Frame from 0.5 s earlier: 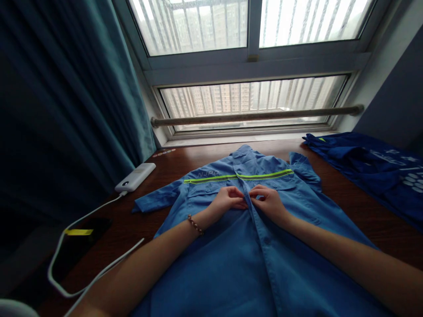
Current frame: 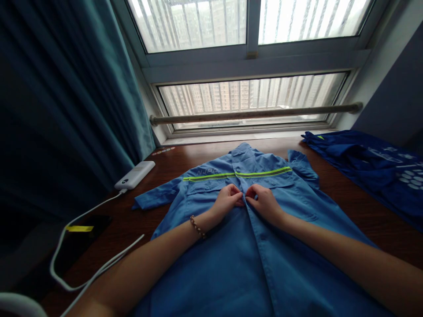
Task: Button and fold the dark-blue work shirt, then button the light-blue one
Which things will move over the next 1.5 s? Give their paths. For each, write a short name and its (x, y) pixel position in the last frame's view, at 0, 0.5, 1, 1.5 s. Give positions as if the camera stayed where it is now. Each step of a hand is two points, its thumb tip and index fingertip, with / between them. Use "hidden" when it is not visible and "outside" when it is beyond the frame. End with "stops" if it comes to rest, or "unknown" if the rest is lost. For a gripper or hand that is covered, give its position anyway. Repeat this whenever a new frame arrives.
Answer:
light-blue work shirt with neon stripe: (250, 219) (249, 220) (249, 220) (244, 201)
left hand: (246, 192)/(241, 194) (246, 195)/(237, 189) (244, 198)/(241, 191) (241, 171)/(240, 166)
right hand: (248, 198)/(247, 198) (244, 196)/(246, 197) (245, 190)/(250, 197) (244, 165)/(245, 170)

